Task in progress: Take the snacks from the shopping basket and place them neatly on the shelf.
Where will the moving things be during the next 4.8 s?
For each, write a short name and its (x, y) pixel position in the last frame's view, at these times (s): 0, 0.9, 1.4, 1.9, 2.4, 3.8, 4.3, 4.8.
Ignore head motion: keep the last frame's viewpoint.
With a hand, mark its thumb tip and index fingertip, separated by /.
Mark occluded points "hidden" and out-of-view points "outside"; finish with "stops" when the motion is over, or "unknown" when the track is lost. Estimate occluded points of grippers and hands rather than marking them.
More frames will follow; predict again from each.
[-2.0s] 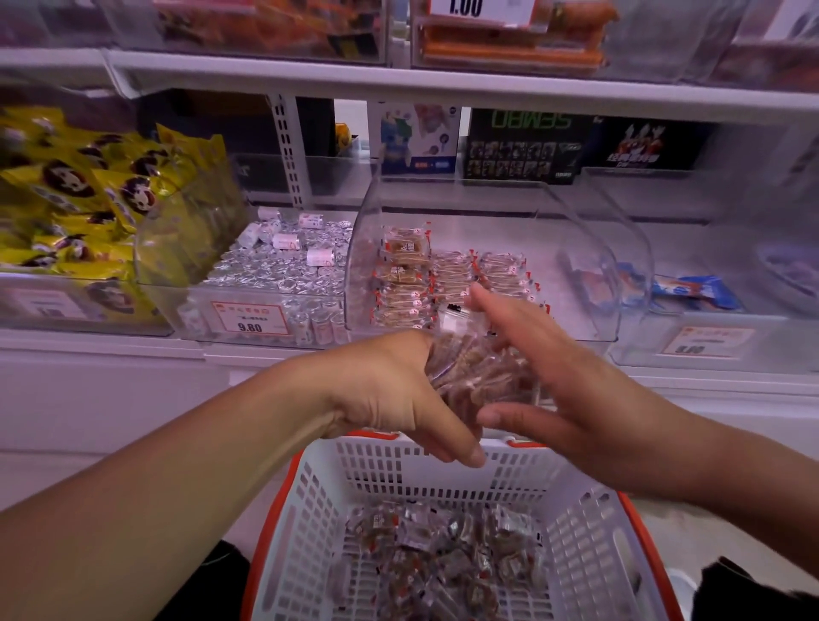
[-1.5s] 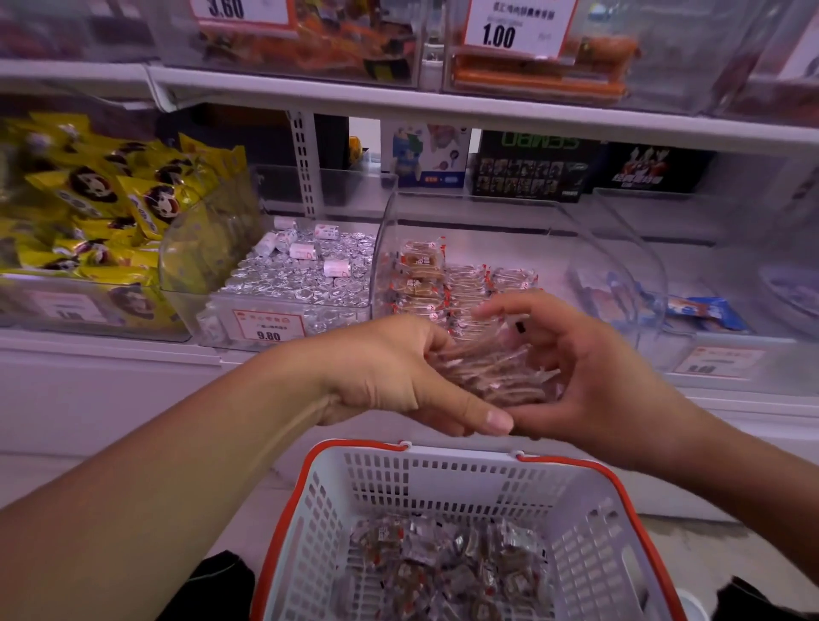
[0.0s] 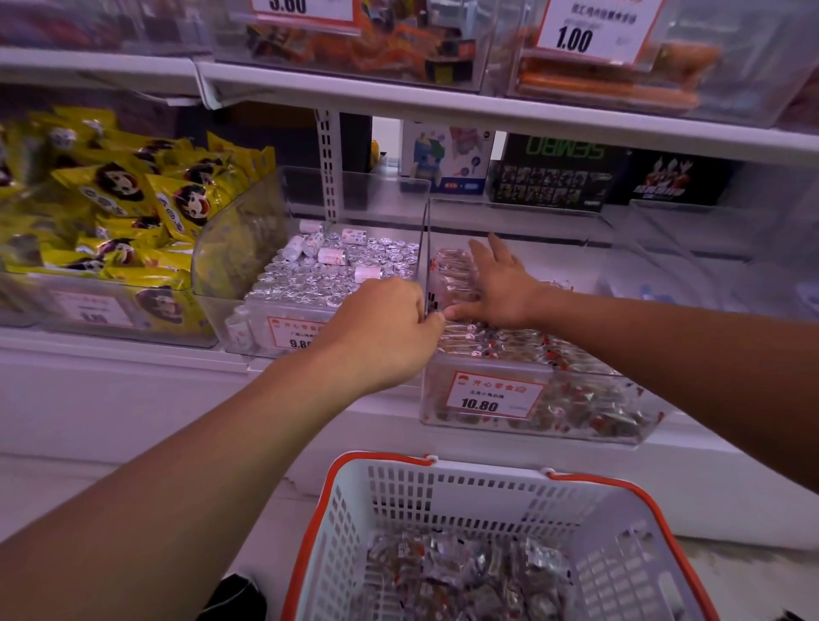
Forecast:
bunch of clear-wrapped brown snacks: (458, 287) (478, 302) hidden hidden hidden hidden hidden hidden
bunch of clear-wrapped brown snacks: hidden hidden hidden outside outside (578, 354) (573, 336) (610, 288)
left hand: (441, 308)/(417, 333) (382, 469)/(326, 473) outside outside outside (561, 331)/(595, 322) (615, 337)/(605, 303) (499, 210)/(489, 243)
right hand: (443, 314)/(471, 239) (558, 315)/(549, 358) outside outside (483, 607)/outside (597, 392)/(626, 310) (573, 378)/(604, 270) (609, 319)/(609, 288)

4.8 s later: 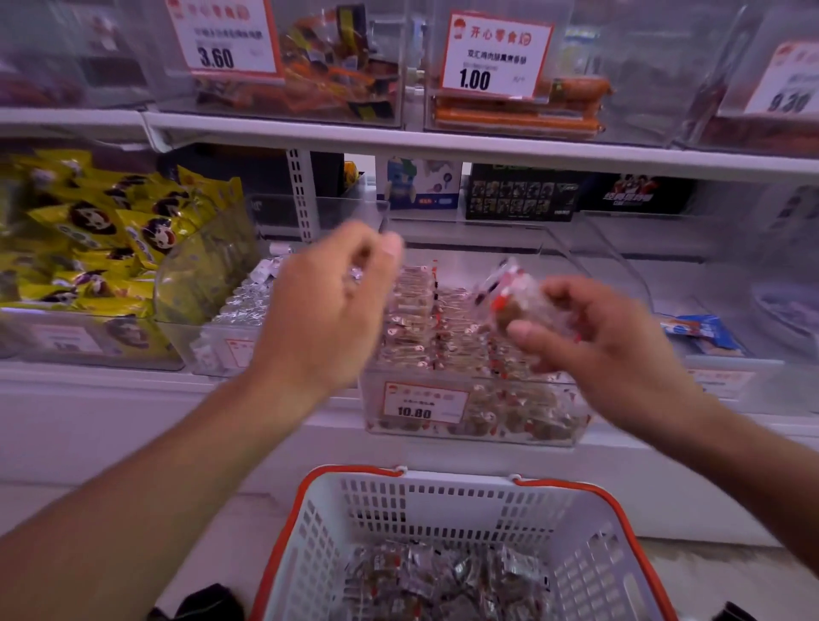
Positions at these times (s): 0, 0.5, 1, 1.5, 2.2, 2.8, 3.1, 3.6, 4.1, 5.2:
bunch of clear-wrapped brown snacks: (518, 302) (414, 341) (411, 319) (406, 323) (403, 341) hidden hidden hidden hidden hidden
bunch of clear-wrapped brown snacks: hidden hidden hidden hidden hidden hidden outside outside (472, 557) (493, 395)
left hand: (396, 240)/(399, 268) (349, 261)/(355, 320) (363, 271)/(355, 321) (371, 274)/(356, 318) (340, 509)/(311, 520) outside outside outside (454, 544)/(466, 561) (499, 364)/(475, 357)
right hand: (508, 332)/(516, 303) (408, 351)/(413, 349) (400, 337)/(418, 314) (388, 334)/(414, 284) (459, 419)/(449, 420) outside outside outside (501, 558)/(480, 547) (483, 430)/(509, 376)

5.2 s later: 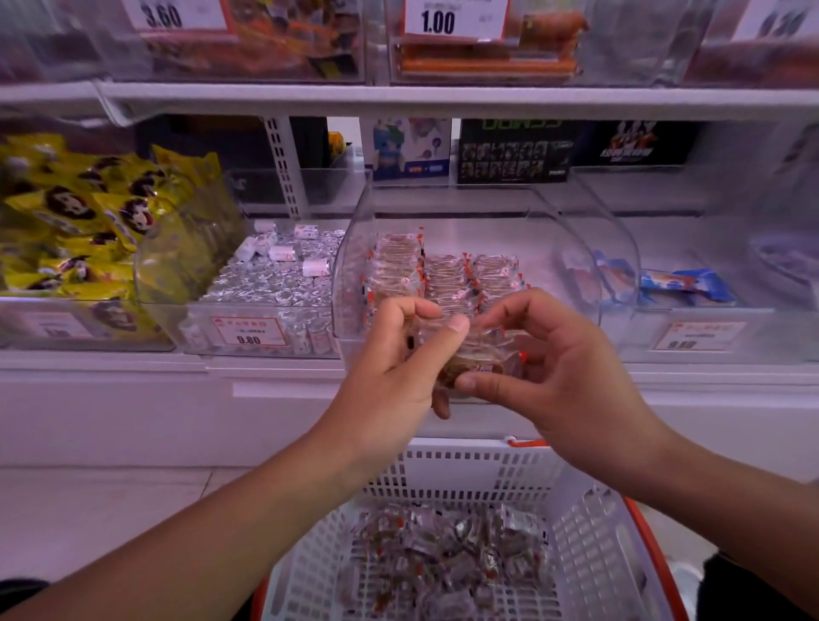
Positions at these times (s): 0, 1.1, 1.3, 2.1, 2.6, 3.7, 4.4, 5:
bunch of clear-wrapped brown snacks: (466, 353) (383, 289) (383, 293) (388, 301) (388, 301) hidden hidden hidden
bunch of clear-wrapped brown snacks: hidden hidden hidden hidden hidden (433, 552) (467, 555) (503, 402)
left hand: (467, 321)/(449, 318) (342, 264)/(342, 295) (345, 265)/(341, 294) (335, 251)/(319, 296) (383, 558)/(370, 539) (404, 559)/(390, 561) (440, 551)/(451, 549) (517, 423)/(504, 389)
right hand: (456, 389)/(482, 335) (367, 312)/(361, 278) (370, 320)/(363, 262) (372, 296)/(363, 254) outside/(462, 566) (480, 541)/(478, 542) (484, 550)/(489, 573) (523, 386)/(516, 424)

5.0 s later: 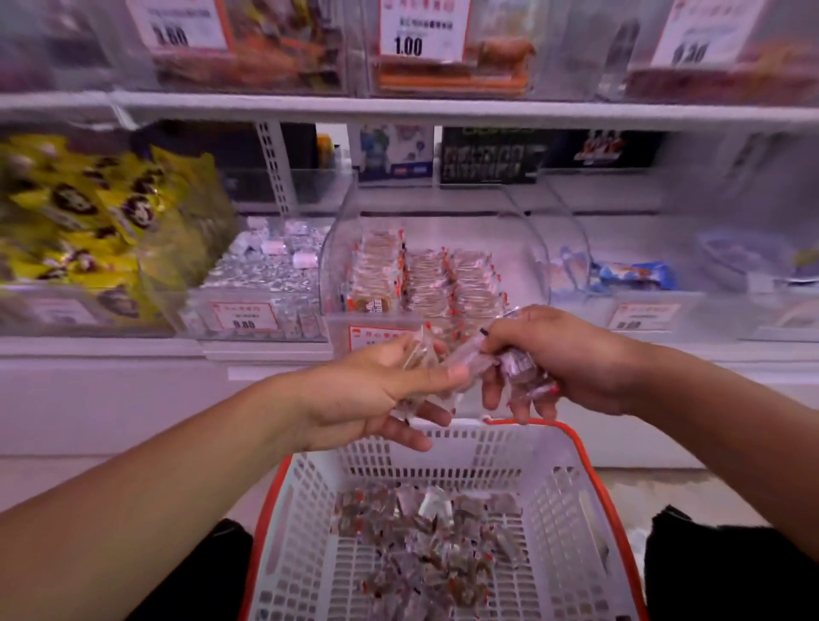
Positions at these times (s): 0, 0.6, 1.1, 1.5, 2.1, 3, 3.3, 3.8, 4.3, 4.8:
bunch of clear-wrapped brown snacks: (463, 365) (443, 331) (427, 326) (431, 325) (386, 264) (360, 300) (365, 296) hidden hidden hidden
left hand: (470, 375)/(466, 356) (454, 345)/(468, 328) (452, 340)/(460, 320) (449, 361)/(462, 347) (321, 221)/(305, 252) (331, 261)/(309, 286) (336, 266)/(308, 300) (400, 574)/(373, 568) (396, 615)/(388, 560) (393, 606)/(379, 619)
right hand: (481, 353)/(477, 386) (481, 275)/(468, 342) (449, 323)/(455, 348) (450, 356)/(452, 288) (386, 275)/(399, 265) (368, 323)/(379, 303) (370, 291)/(366, 292) (456, 616)/(455, 583) (439, 605)/(448, 543) (465, 615)/(467, 603)

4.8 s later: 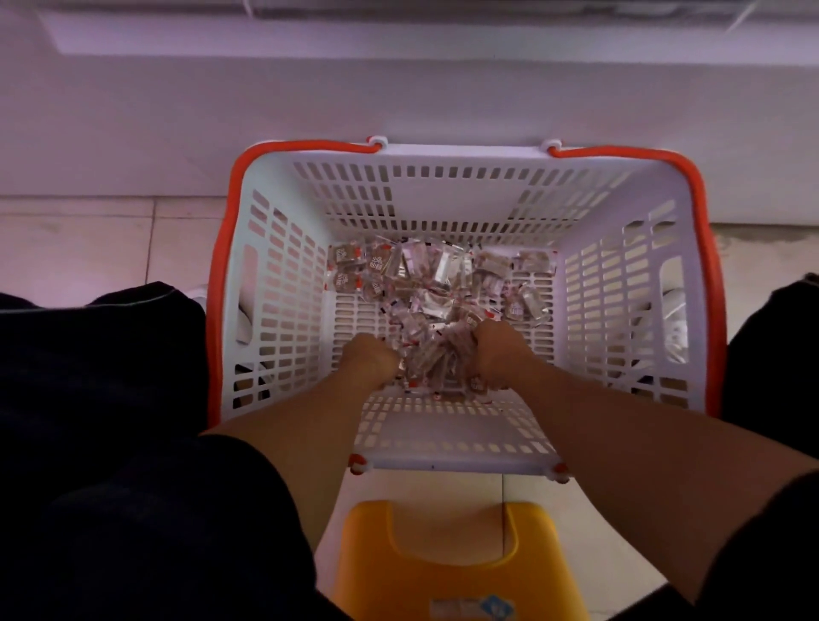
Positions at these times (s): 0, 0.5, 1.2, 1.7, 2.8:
bunch of clear-wrapped brown snacks: (435, 355) (442, 338) hidden hidden hidden
left hand: (400, 358)/(385, 366) (441, 280)/(437, 309) unknown
right hand: (474, 366)/(478, 354) (442, 339)/(460, 340) unknown

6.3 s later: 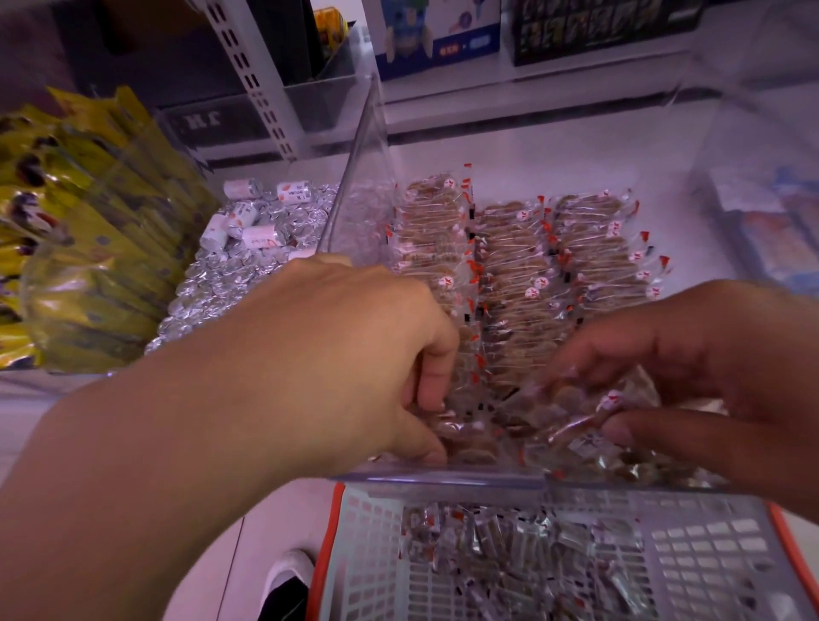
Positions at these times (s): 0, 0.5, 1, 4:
bunch of clear-wrapped brown snacks: hidden hidden (516, 437) (440, 409)
left hand: (477, 469)/(437, 381) (472, 453)/(432, 403) (474, 432)/(437, 379) (444, 469)/(458, 430)

